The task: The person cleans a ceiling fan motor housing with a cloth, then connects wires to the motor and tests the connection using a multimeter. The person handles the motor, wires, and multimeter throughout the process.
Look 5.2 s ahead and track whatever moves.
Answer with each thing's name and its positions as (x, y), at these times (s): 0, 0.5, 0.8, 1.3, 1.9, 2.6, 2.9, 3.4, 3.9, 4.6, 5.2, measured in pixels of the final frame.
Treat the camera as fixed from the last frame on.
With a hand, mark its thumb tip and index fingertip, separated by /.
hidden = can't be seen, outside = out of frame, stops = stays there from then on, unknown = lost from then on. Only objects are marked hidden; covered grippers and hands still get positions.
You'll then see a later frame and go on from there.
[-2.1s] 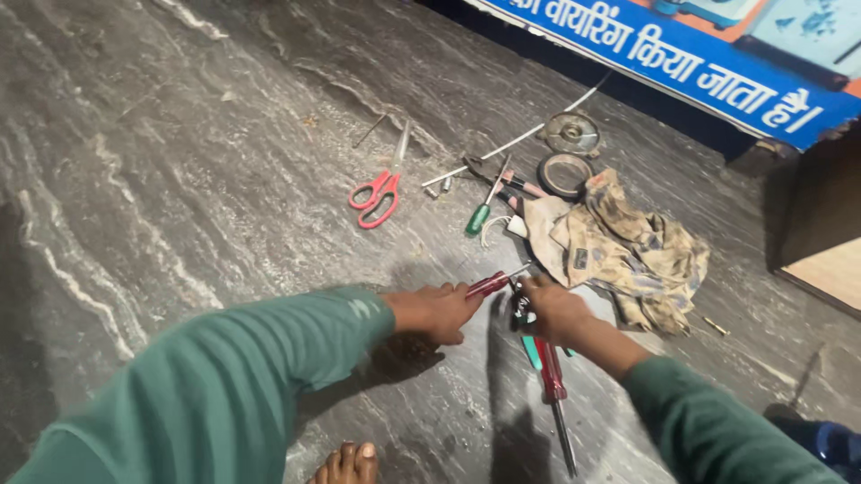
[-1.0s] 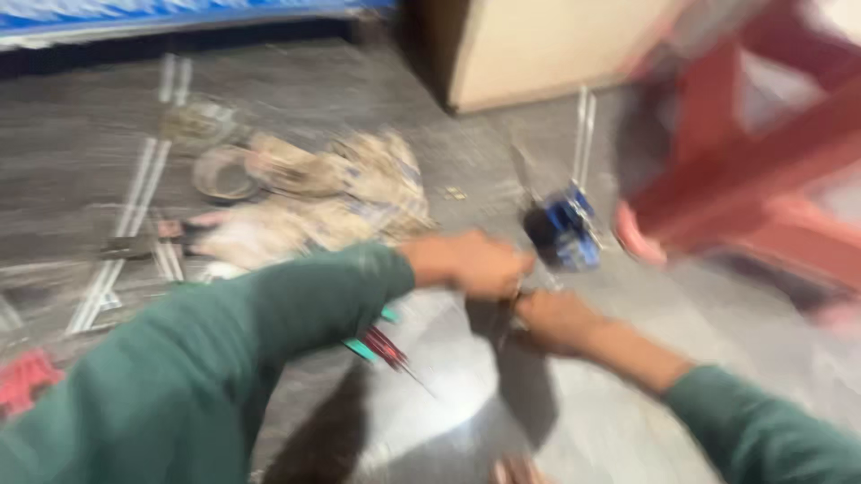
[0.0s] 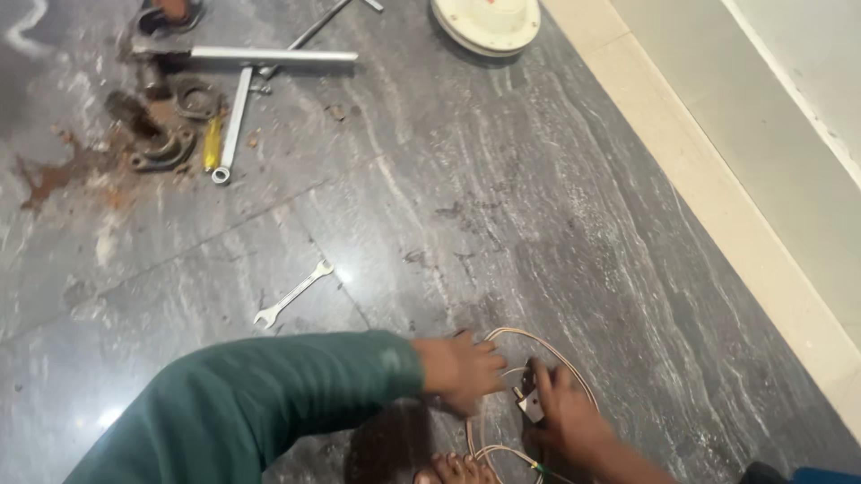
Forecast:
thin cord with white two-pin plug: (527, 393) (538, 317) (672, 276) outside (561, 76) (565, 146) (580, 135) (556, 49) (532, 59) stops
left hand: (478, 402)/(508, 382) (463, 196)/(468, 188) (566, 148)/(574, 98) (504, 203)/(489, 168) outside (468, 150)/(483, 126) (519, 83)/(514, 73) outside (403, 33)/(420, 35) (451, 25)/(449, 21) (467, 11)/(476, 11)
right hand: (537, 432)/(539, 370) (604, 257)/(612, 243) (801, 98)/(842, 53) (560, 189)/(563, 174) outside (676, 175)/(671, 170) (760, 84)/(758, 78) (656, 116)/(656, 90) (441, 25)/(438, 28) outside outside

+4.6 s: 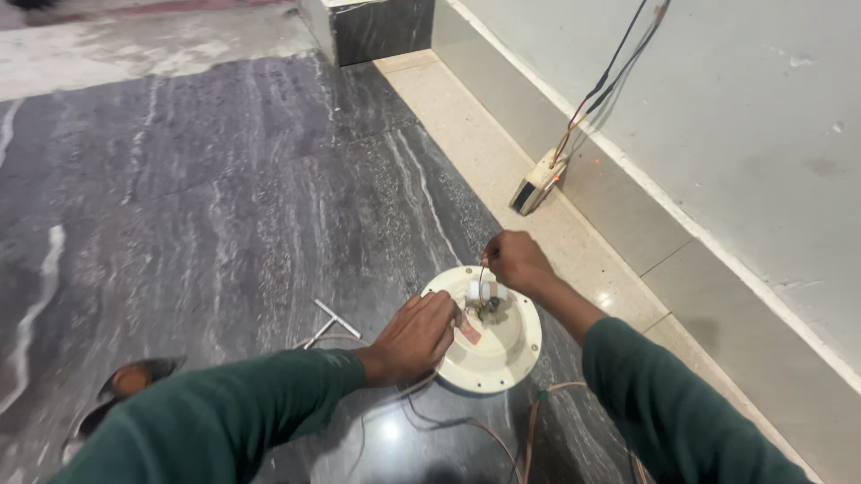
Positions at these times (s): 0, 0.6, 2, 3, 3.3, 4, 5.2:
left hand: (452, 333)/(451, 325) (472, 310)/(483, 306) (470, 265)/(468, 275) (462, 271)/(460, 281) (463, 269)/(465, 279) (447, 258)/(450, 266) (452, 315)/(442, 323)
right hand: (486, 265)/(487, 261) (510, 267)/(505, 266) (518, 281)/(509, 279) (508, 298)/(511, 299) (511, 303)/(506, 301) (509, 321)/(499, 291) (489, 268)/(485, 266)

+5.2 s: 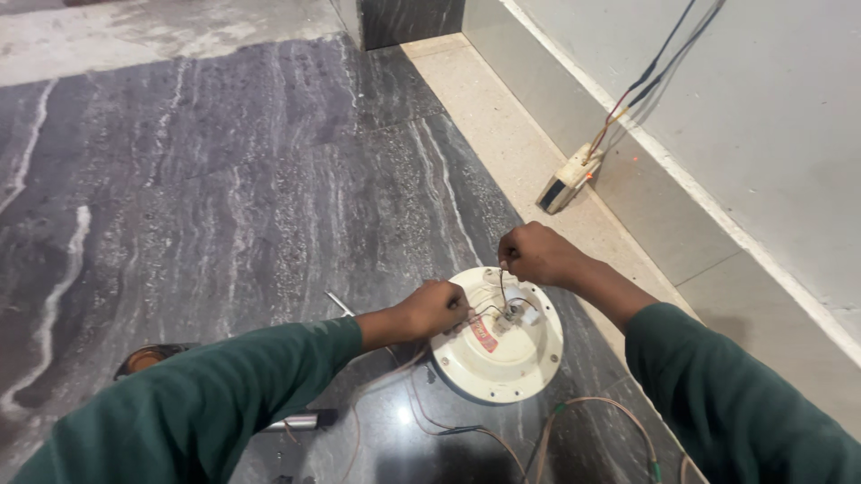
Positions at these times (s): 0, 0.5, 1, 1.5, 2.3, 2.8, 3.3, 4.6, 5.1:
thin cord with white two-pin plug: (552, 419) (552, 419) (552, 419) (552, 419) (552, 419) (399, 363) (423, 400) (497, 420) (511, 413)
left hand: (470, 313)/(460, 320) (469, 312)/(463, 322) (451, 305)/(451, 307) (447, 300)/(442, 302) (364, 325)/(346, 276) (339, 326)/(333, 308) (280, 395)/(302, 379) (450, 312)/(459, 315) (440, 184)/(451, 192)
right hand: (511, 266)/(507, 263) (512, 264)/(510, 267) (496, 283)/(507, 284) (506, 291)/(530, 283) (507, 369)/(491, 352) (402, 429)/(368, 407) (432, 481)/(421, 478) outside/(468, 471) (517, 227)/(512, 243)

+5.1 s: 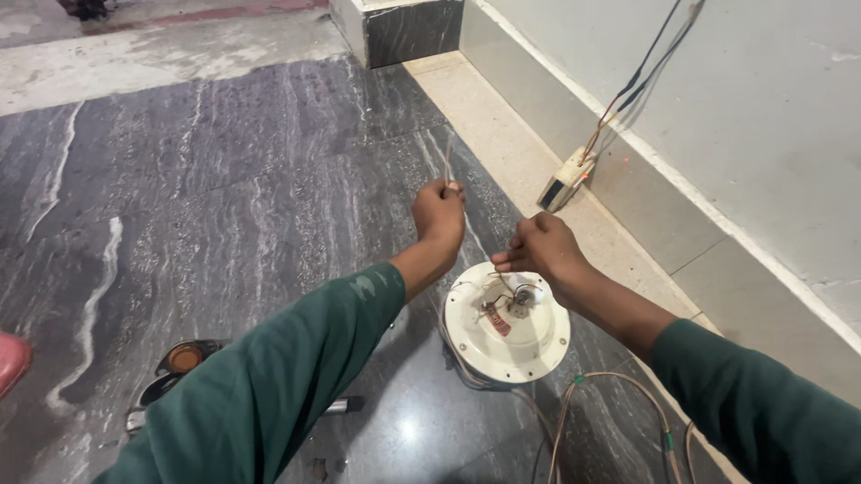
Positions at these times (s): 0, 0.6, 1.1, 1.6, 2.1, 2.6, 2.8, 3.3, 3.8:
thin cord with white two-pin plug: (525, 394) (522, 396) (521, 396) (524, 391) (522, 394) (540, 416) (564, 415) (552, 402) (597, 374)
left hand: (448, 187)/(458, 195) (521, 172)/(533, 178) (511, 172)/(521, 166) (518, 182)/(525, 168) (506, 186)/(518, 196) (474, 204)/(480, 204) (479, 214)/(483, 215) (465, 213)/(466, 215) (474, 189)/(472, 198)
right hand: (521, 224)/(517, 239) (517, 207)/(512, 220) (514, 213)/(511, 232) (530, 168)/(525, 180) (523, 159)/(519, 168) (624, 405)/(617, 394) (704, 452)/(727, 460) (710, 458)/(723, 439) (642, 324)/(657, 304)

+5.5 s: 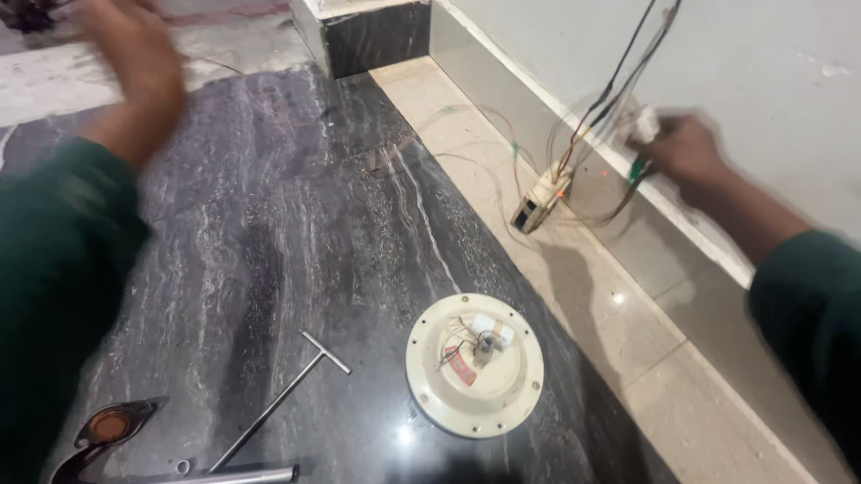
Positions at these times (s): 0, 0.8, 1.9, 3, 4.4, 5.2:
thin cord with white two-pin plug: (518, 161) (509, 255) (496, 243) (487, 256) (453, 243) (445, 242)
left hand: outside (476, 144)/(476, 149) (532, 190)/(526, 209) (507, 178)/(509, 135) (517, 193)/(511, 210) (491, 189)/(492, 200)
right hand: (623, 137)/(628, 134) (551, 266)/(548, 264) (576, 249)/(587, 259) (562, 243)/(554, 249) (544, 240)/(535, 250) (534, 233)/(526, 243)

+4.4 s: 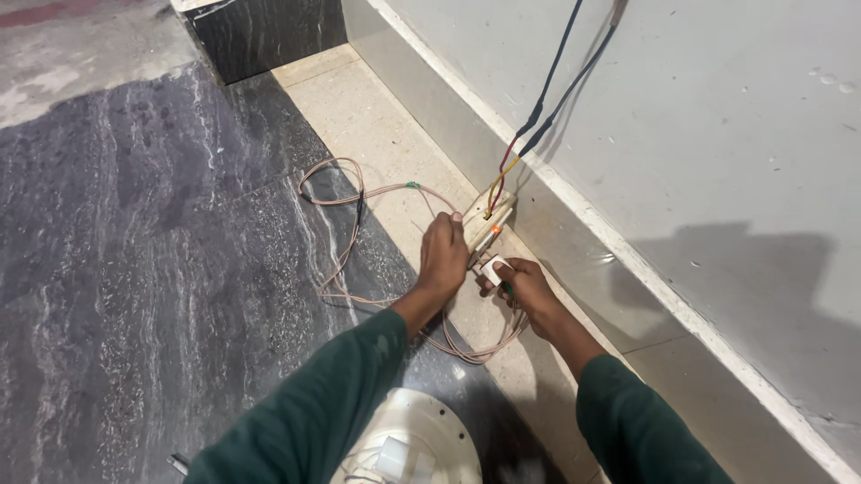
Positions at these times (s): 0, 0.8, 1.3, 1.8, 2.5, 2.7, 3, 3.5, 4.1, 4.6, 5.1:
thin cord with white two-pin plug: (390, 276) (381, 274) (376, 273) (367, 263) (391, 274) (368, 273) (349, 287) (293, 270) (287, 311) (264, 308) (336, 313)
cream socket box with red indicator light: (487, 223) (475, 222) (473, 219) (470, 212) (470, 201) stops
left hand: (458, 213)/(455, 231) (430, 207)/(433, 218) (432, 205)/(429, 209) (433, 211)/(433, 209) (378, 201)/(389, 207) (351, 192)/(364, 203) (329, 211)/(345, 203) (250, 232)/(248, 231) outside (15, 208)/outside (273, 324)/(263, 308)
right hand: (497, 261)/(488, 273) (484, 254)/(476, 265) (469, 246)/(461, 258) (472, 239)/(463, 252) (416, 239)/(397, 232) (384, 226)/(369, 215) (352, 218)/(336, 221) (287, 200)/(272, 203) (314, 328)/(305, 344) (314, 328)/(315, 349) (405, 469)/outside

